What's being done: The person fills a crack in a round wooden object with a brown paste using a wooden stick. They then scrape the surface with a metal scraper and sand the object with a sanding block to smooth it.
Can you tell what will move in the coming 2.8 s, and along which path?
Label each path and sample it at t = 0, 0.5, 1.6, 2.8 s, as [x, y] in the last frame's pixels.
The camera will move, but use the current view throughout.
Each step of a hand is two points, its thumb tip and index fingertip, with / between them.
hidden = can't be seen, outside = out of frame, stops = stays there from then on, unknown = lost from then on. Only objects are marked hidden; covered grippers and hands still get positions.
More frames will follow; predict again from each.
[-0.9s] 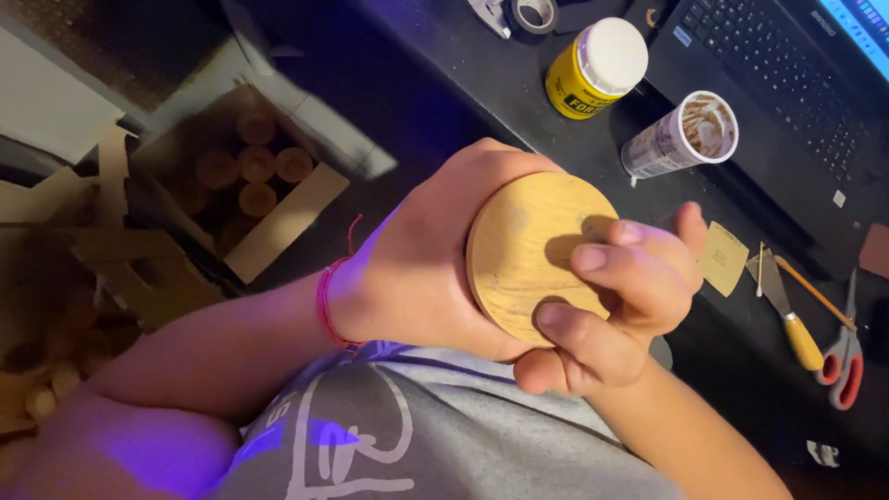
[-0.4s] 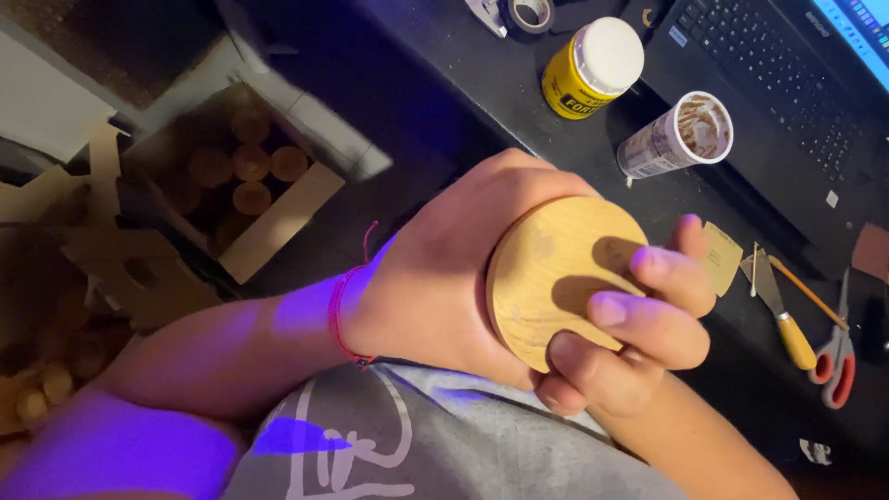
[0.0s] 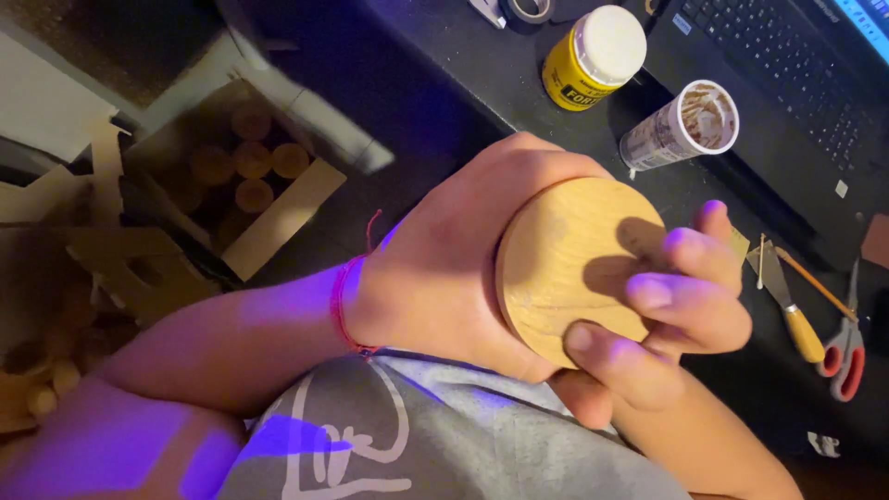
round wooden object: [581, 272] [570, 279] [542, 295] [565, 290]
left hand: [586, 359]/[595, 184] [551, 340]/[572, 249] [559, 363]/[561, 261] [546, 351]/[588, 223]
right hand: [604, 426]/[593, 338] [610, 418]/[593, 323] [536, 411]/[539, 255] [623, 425]/[613, 335]

